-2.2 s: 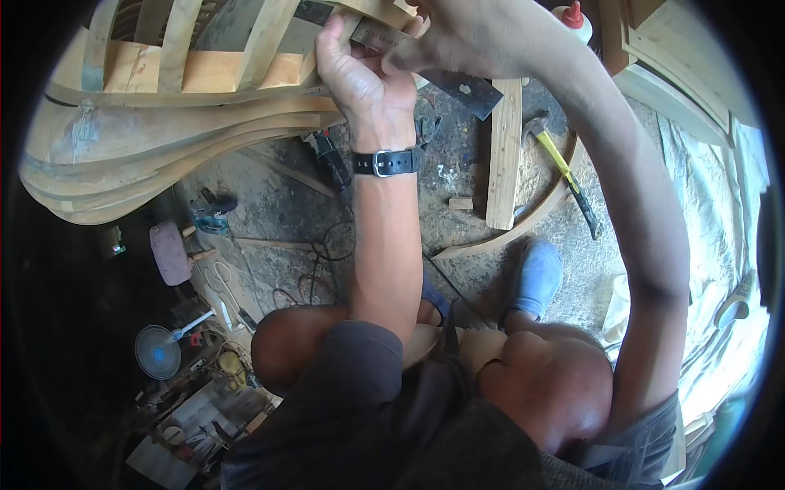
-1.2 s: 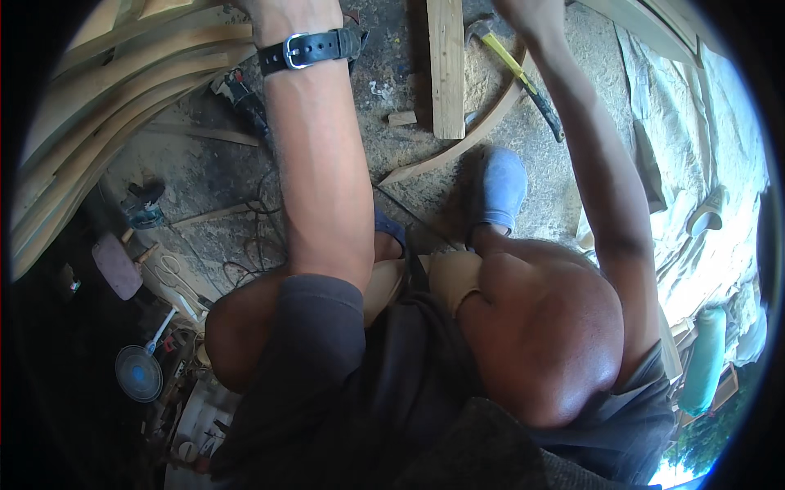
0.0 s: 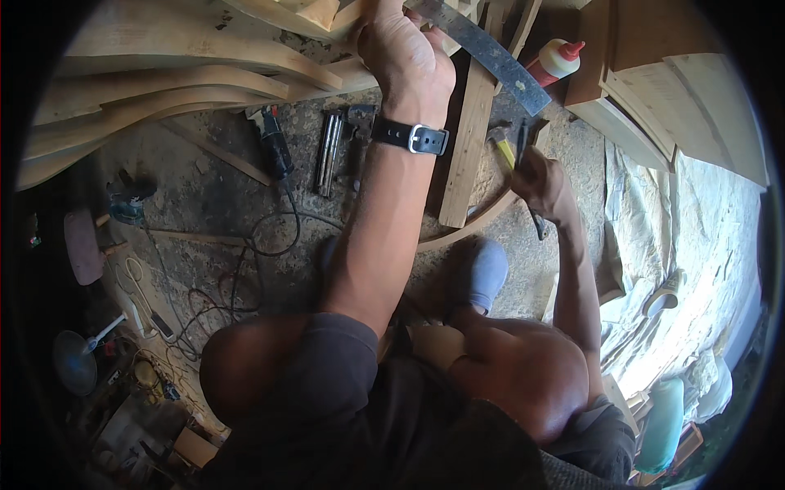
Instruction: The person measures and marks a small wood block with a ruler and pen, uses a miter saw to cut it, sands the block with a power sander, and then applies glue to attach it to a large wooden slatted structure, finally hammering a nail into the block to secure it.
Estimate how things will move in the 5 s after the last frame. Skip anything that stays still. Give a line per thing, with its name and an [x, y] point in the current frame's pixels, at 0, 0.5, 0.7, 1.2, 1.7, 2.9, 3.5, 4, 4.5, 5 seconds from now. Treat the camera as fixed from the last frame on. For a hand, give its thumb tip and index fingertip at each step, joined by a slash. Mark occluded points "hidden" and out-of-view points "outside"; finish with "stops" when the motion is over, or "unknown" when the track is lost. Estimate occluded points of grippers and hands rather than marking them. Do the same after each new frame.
metal try square ruler: [485, 51] [468, 30] [468, 29] [448, 12] [438, 6] [488, 43] [485, 49] [449, 17] [432, 5] [464, 31]
black pen: [521, 141] [577, 147] [542, 149] [473, 80] [452, 65] [576, 27] outside [467, 83] [443, 55] [514, 32]
left hand: outside outside outside outside outside outside outside outside outside/[428, 2] outside
right hand: [520, 176]/[526, 170] [511, 101]/[487, 72] [486, 108]/[466, 67] [459, 65]/[447, 19] [459, 46]/[450, 20] [528, 8]/outside outside [460, 69]/[452, 30] [451, 55]/[440, 23] [483, 68]/[500, 41]

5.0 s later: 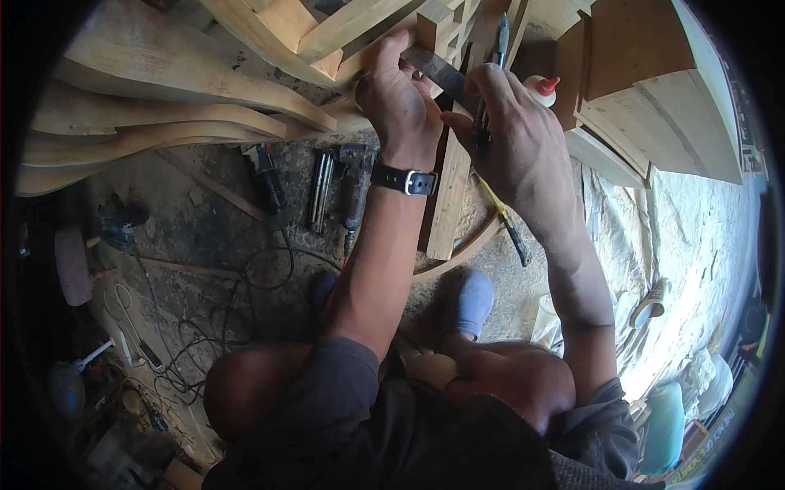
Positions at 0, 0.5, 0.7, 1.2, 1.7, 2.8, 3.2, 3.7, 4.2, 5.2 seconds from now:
metal try square ruler: [448, 78] [447, 77] [450, 78] [450, 79] [457, 92] [519, 42] [513, 35] [512, 54] [528, 217] [448, 223]
black pen: [493, 80] [483, 81] [487, 78] [486, 76] [509, 86] [653, 33] [653, 87] [643, 145] [630, 191] [464, 50]
left hand: [396, 35]/[396, 28] [399, 30]/[398, 29] [399, 30]/[397, 29] [399, 30]/[392, 27] [397, 34]/[396, 23] [395, 32]/[389, 24] [398, 30]/[391, 22] [399, 31]/[393, 17] [399, 34]/[374, 22] [401, 35]/[376, 24]
right hand: [465, 114]/[480, 89] [464, 112]/[471, 83] [465, 115]/[474, 76] [459, 107]/[473, 73] [490, 126]/[500, 94] [611, 54]/[637, 46] [605, 31]/[627, 25] [611, 33]/[630, 21] [622, 213]/[622, 186] [437, 61]/[455, 52]

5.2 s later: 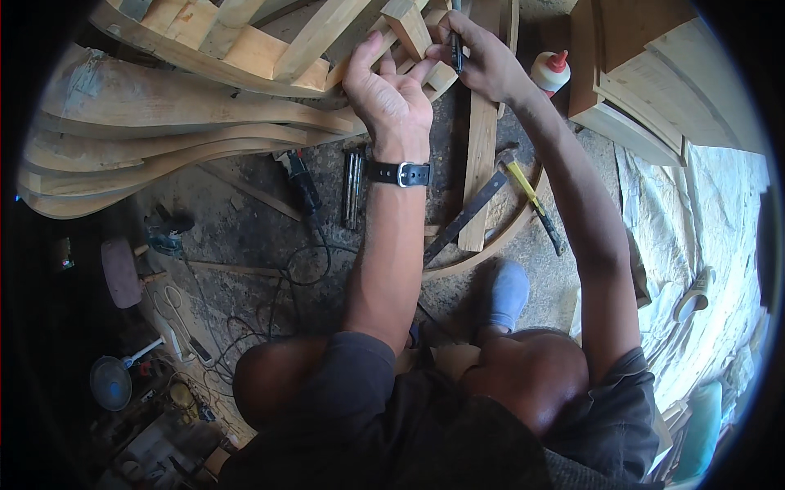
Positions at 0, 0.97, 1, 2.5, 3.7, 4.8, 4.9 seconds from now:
metal try square ruler: [469, 211] [469, 211] [469, 211] [493, 147] hidden hidden hidden
black pen: [456, 37] [440, 50] [437, 50] [565, 165] [422, 93] [421, 84] [426, 84]
small curved wood block: [407, 27] [393, 30] [389, 29] hidden hidden hidden hidden
left hand: [380, 36]/[364, 28] [412, 37]/[368, 4] [410, 37]/[369, 4] [411, 39]/[369, 28] [385, 49]/[385, 33] [396, 59]/[409, 42] [397, 64]/[411, 44]
right hand: [432, 52]/[448, 41] [434, 41]/[445, 34] [431, 41]/[441, 33] [536, 173]/[552, 151] [448, 95]/[447, 62] [444, 90]/[446, 42] [447, 85]/[453, 39]

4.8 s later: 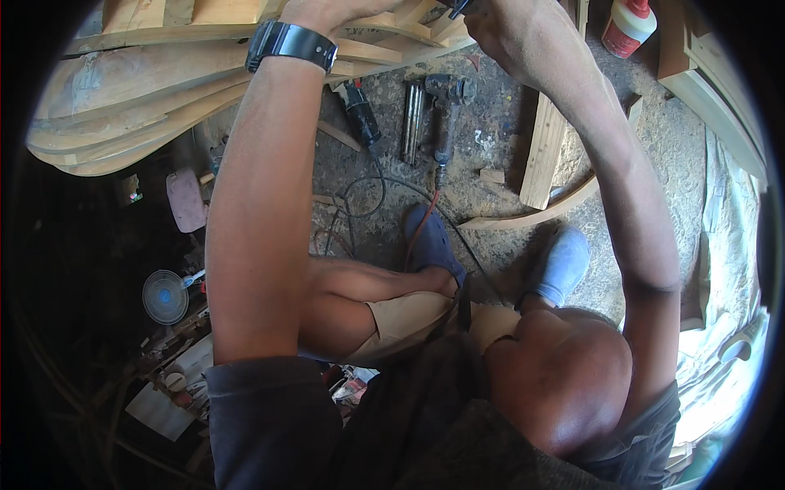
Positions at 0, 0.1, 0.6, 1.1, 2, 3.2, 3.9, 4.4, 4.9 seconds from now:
metal try square ruler: hidden hidden [462, 4] [463, 6] hidden hidden [555, 49] stops
black pen: [459, 7] [464, 7] [484, 15] [486, 22] [487, 36] [451, 65] [443, 59] [432, 56] [432, 60]
right hand: [492, 15]/outside [495, 9]/outside [503, 19]/outside [502, 22]/outside [484, 62]/[448, 18] [460, 55]/[456, 15] [452, 51]/[447, 16] [453, 45]/[445, 7] [454, 47]/[450, 15]

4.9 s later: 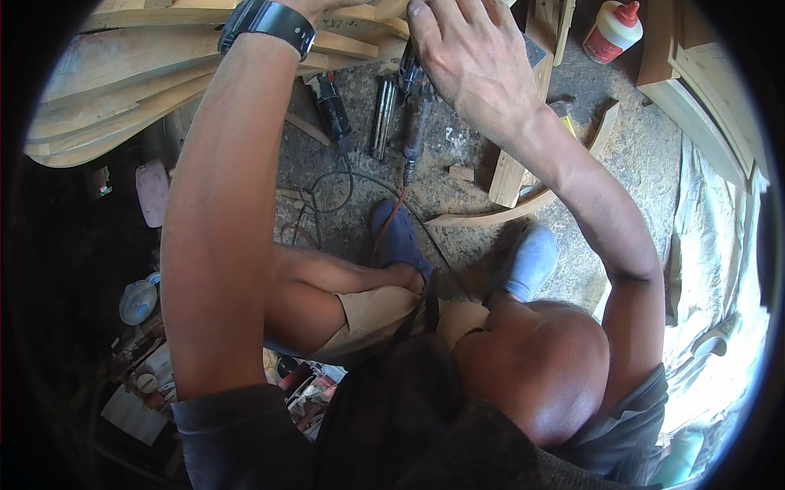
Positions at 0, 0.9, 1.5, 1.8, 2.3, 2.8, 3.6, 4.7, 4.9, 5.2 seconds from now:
metal try square ruler: [535, 51] [536, 57] [447, 21] [498, 78] [434, 189] [441, 171] hidden hidden hidden hidden
black pen: [410, 55] [418, 58] [473, 63] [549, 148] [498, 194] [451, 164] hidden hidden hidden hidden
small curved wood block: hidden hidden hidden outside [174, 207] [194, 313] [325, 352] [343, 358] stops
miter saw with red handle: hidden hidden hidden hidden hidden [272, 401] [272, 401] [272, 401] [293, 401] [294, 399]
left hand: outside outside outside outside [121, 234]/[162, 186] [174, 338]/[177, 305] [326, 351]/[335, 359] [350, 358]/[345, 362] stops
right hand: [433, 42]/[432, 10] [439, 45]/[441, 11] [471, 74]/[467, 51] [543, 161]/[542, 141] [502, 200]/[491, 186] [474, 194]/[457, 174] [256, 240]/[253, 242] unknown

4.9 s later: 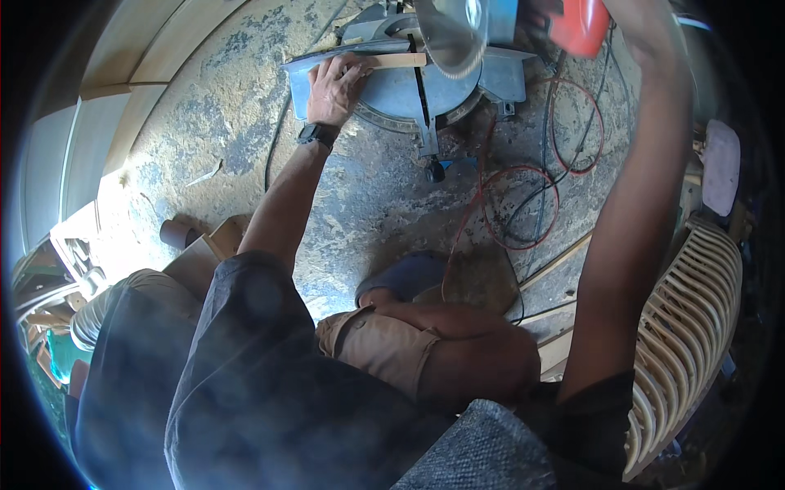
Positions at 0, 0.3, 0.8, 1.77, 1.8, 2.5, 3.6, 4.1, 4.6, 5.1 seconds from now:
miter saw with red handle: [466, 43] [469, 71] [462, 86] [460, 91] [460, 91] [461, 92] [460, 90] [460, 92] stops

